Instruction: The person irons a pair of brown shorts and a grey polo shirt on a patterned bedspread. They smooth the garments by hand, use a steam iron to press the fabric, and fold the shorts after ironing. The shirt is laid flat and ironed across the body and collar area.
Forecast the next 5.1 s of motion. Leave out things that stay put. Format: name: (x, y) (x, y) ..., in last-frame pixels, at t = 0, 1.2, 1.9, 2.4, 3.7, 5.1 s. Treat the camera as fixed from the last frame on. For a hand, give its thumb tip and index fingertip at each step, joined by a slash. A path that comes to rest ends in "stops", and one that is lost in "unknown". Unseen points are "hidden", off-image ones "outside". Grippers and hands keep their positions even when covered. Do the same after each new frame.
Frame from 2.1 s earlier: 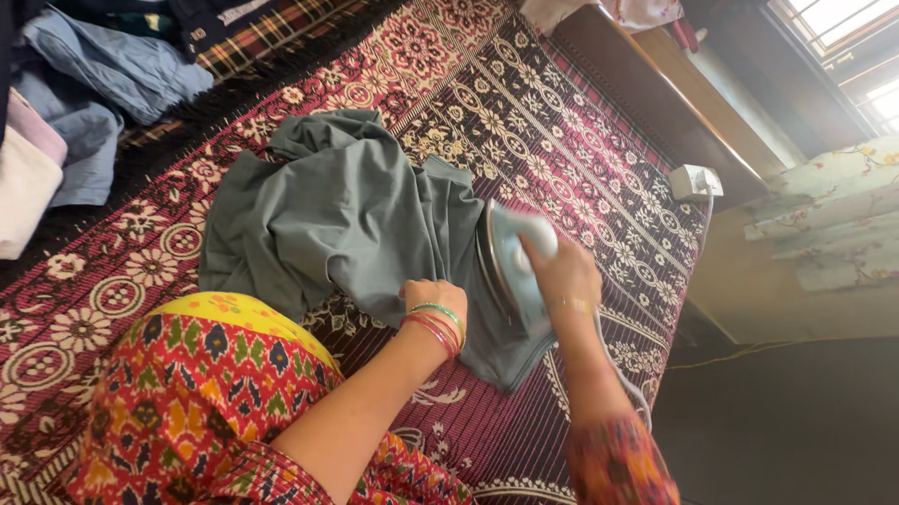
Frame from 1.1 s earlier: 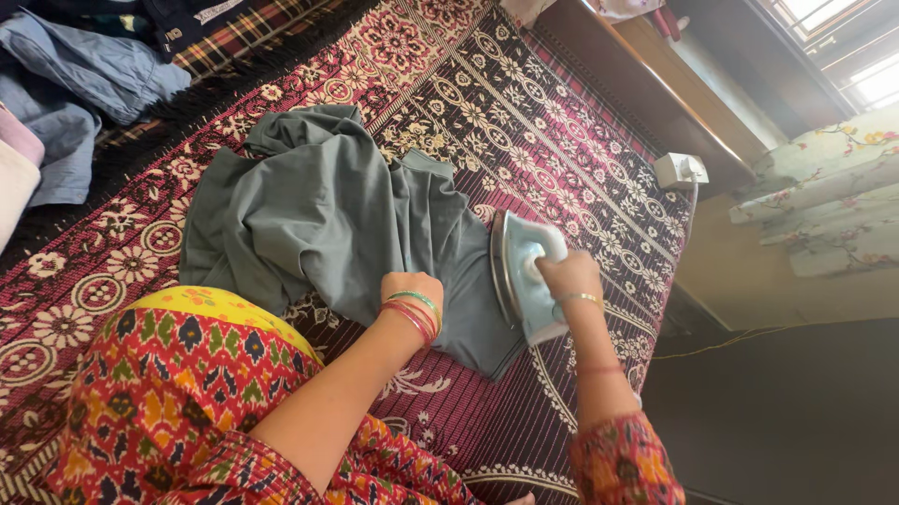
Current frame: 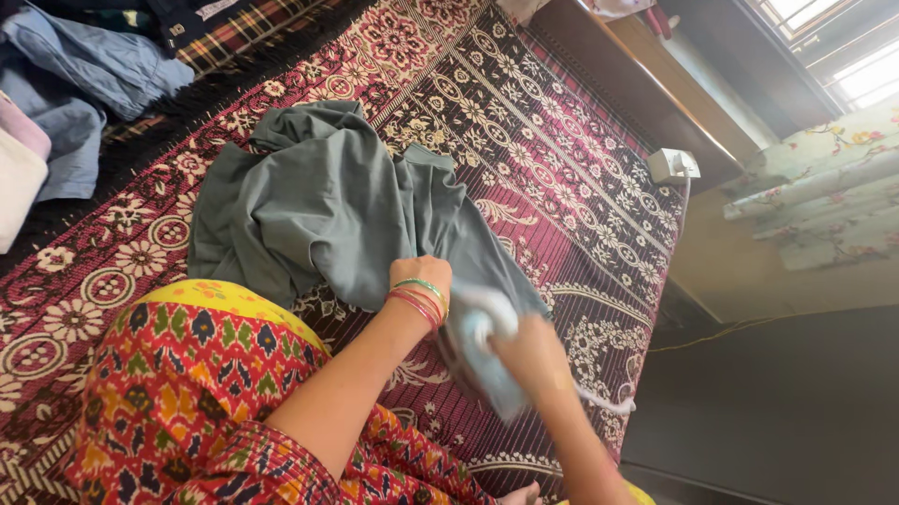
grey polo shirt: (348, 220) (343, 230) (326, 212) (550, 106) (430, 205) (422, 204)
blue and white steam iron: (485, 344) (581, 286) (640, 252) (640, 252) (640, 252) (538, 351)
left hand: (433, 301)/(434, 292) (501, 324)/(503, 270) (485, 218)/(489, 213) unknown
right hand: (492, 342)/(510, 342) (595, 272)/(616, 281) (550, 332)/(568, 327) (672, 187)/(679, 171) (542, 257)/(550, 260) (547, 330)/(567, 329)

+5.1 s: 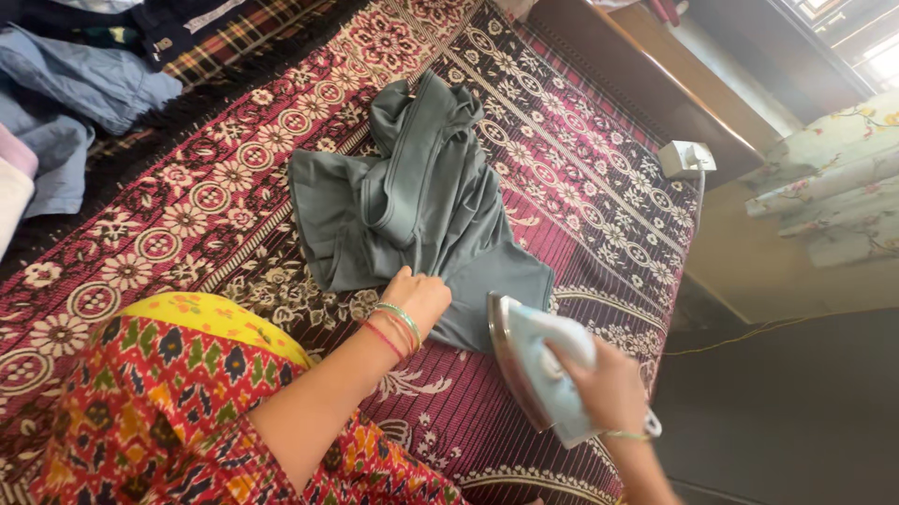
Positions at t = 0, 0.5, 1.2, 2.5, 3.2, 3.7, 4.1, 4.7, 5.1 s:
grey polo shirt: (421, 213) (420, 214) (422, 207) (419, 217) (431, 232) (400, 201) (440, 127) (405, 167) (401, 167)
blue and white steam iron: (542, 365) (528, 258) (489, 283) (562, 300) (647, 290) (634, 252) stops
left hand: (429, 304)/(432, 309) (417, 314)/(422, 310) (411, 315)/(418, 304) (488, 336)/(493, 285) (458, 304)/(418, 295) (461, 282)/(432, 277) (429, 163)/(450, 175) (314, 151)/(259, 149) (442, 270)/(410, 243)
right hand: (551, 342)/(574, 341) (525, 227)/(557, 243) (520, 233)/(503, 253) (571, 285)/(589, 281) (627, 291)/(643, 288) (463, 107)/(485, 111) (601, 29)/(590, 29) (469, 322)/(466, 319) (522, 267)/(541, 264)

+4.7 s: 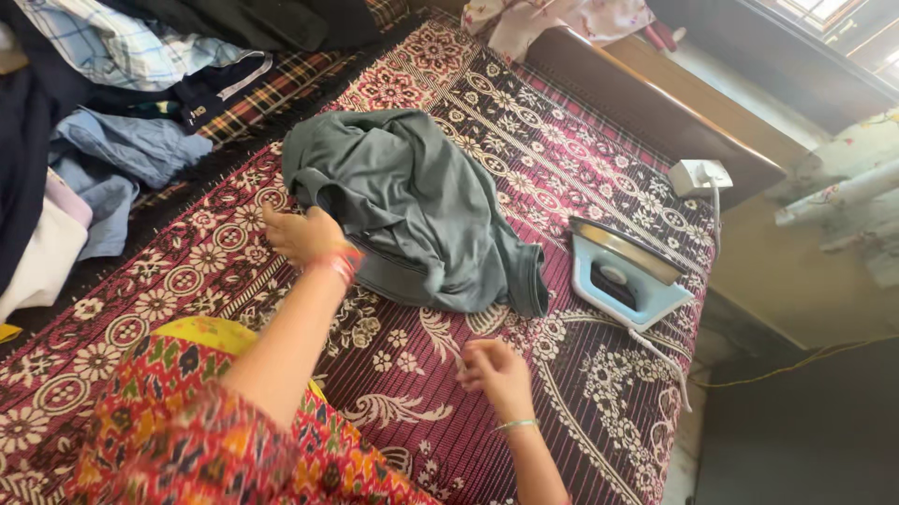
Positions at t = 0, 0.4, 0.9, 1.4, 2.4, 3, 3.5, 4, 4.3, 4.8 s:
grey polo shirt: (407, 208) (400, 208) (396, 238) (397, 242) (394, 249) (389, 242) stops
blue and white steam iron: (625, 274) (625, 274) (625, 274) (625, 274) (625, 274) (625, 274) (625, 274) (625, 274) (633, 261) (526, 373)
left hand: (325, 201)/(279, 203) (444, 298)/(414, 275) (383, 284)/(372, 270) (517, 274)/(519, 252) (457, 358)/(454, 348) (487, 351)/(483, 330) (512, 319)/(521, 279) (540, 321)/(549, 273) (524, 322)/(523, 285) (446, 337)/(452, 324)
right hand: (473, 347)/(472, 345) (523, 292)/(542, 288) (543, 348)/(557, 351) (552, 276)/(556, 276) (560, 329)/(567, 331) (542, 324)/(557, 304) (520, 326)/(540, 287) (577, 320)/(583, 298) (594, 296)/(606, 273) (545, 339)/(562, 361)

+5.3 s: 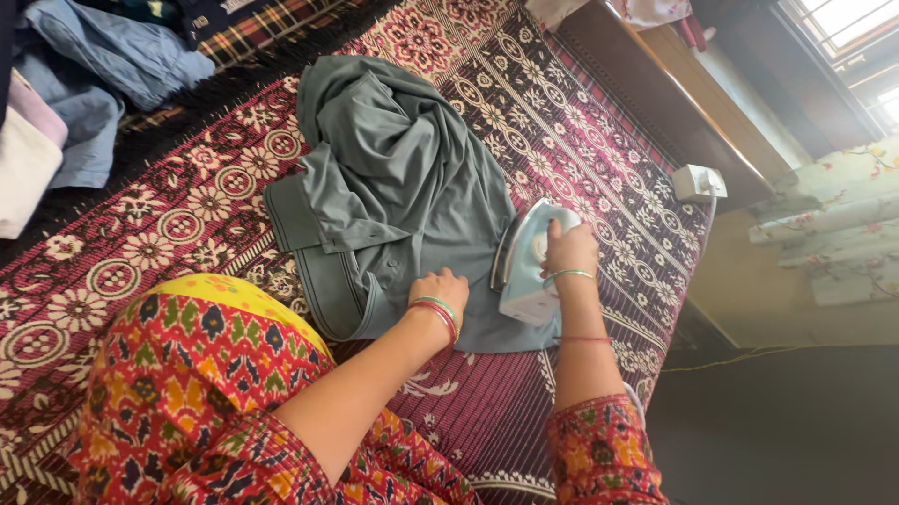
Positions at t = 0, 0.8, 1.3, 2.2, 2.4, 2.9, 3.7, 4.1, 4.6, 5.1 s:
grey polo shirt: (400, 203) (405, 204) (406, 206) (405, 205) (405, 205) (405, 205) (412, 195) (414, 194) (398, 268) (402, 256)
blue and white steam iron: (534, 261) (523, 283) (517, 312) (575, 277) (572, 323) (623, 328) (649, 292) stops
left hand: (448, 310)/(452, 290) (443, 300)/(448, 293) (445, 297)/(450, 294) (512, 339)/(522, 292) (513, 343)/(522, 295) (504, 358)/(523, 319) (468, 320)/(464, 313) (451, 301)/(459, 295) (405, 315)/(381, 306) (477, 217)/(472, 201)
right hand: (552, 220)/(564, 242) (543, 243)/(558, 264) (529, 287)/(558, 299) (586, 258)/(609, 262) (584, 304)/(607, 306) (635, 307)/(655, 308) (552, 336)/(556, 326) (588, 321)/(586, 310) (570, 402)/(558, 396) (541, 303)/(545, 297)

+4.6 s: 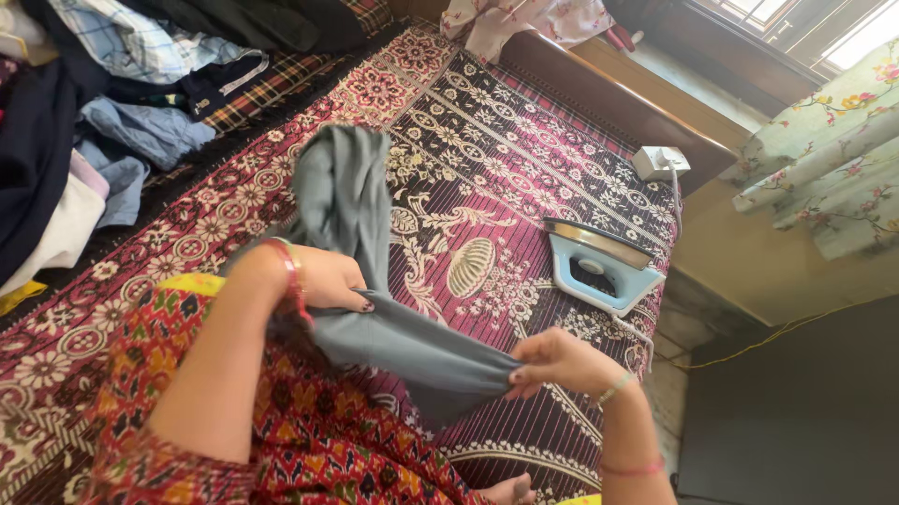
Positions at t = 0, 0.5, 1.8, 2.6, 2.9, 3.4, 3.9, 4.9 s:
grey polo shirt: (358, 274) (372, 270) (357, 270) (360, 256) (360, 251) (362, 254) (356, 254) (361, 247)
blue and white steam iron: (600, 267) (600, 267) (593, 278) (433, 240) (452, 323) (443, 233) (483, 305) (446, 232)
left hand: (362, 307)/(344, 305) (425, 224)/(420, 212) (496, 324)/(497, 285) (401, 326)/(403, 305) (403, 326)/(405, 308) (414, 309)/(414, 299) stops
right hand: (518, 364)/(510, 362) (502, 293)/(507, 289) (573, 294)/(598, 280) (431, 215)/(465, 223) (451, 305)/(480, 302) (446, 219)/(481, 227) (500, 287)/(521, 292) (469, 223)/(490, 229)

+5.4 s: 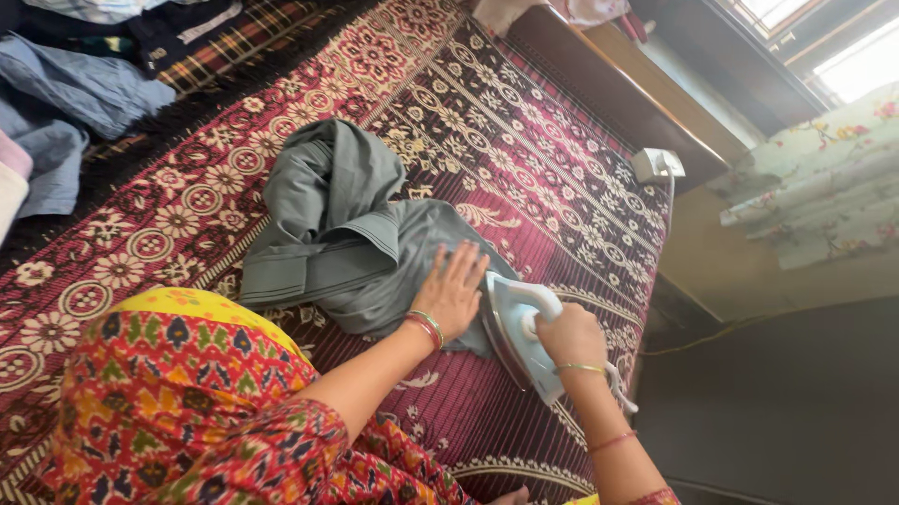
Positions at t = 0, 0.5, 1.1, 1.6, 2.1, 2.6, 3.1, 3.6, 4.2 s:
grey polo shirt: (368, 241) (368, 241) (383, 248) (401, 302) (434, 307) (455, 310) (441, 322) (466, 341) (463, 331)
blue and white steam iron: (523, 332) (646, 298) (614, 279) stops
left hand: (474, 296)/(481, 258) (501, 336)/(505, 297) (391, 245)/(391, 218) (447, 253)/(455, 238) (397, 262)/(350, 208) (330, 272)/(306, 256) (452, 219)/(451, 254) (513, 280)/(515, 272) (414, 226)/(410, 233)
right hand: (538, 316)/(554, 318) (620, 290)/(635, 293) (443, 238)/(451, 193) (570, 385)/(567, 365) (503, 294)/(516, 276) (550, 308)/(568, 300) (489, 249)/(517, 235) (555, 289)/(581, 243) (535, 312)/(549, 259)

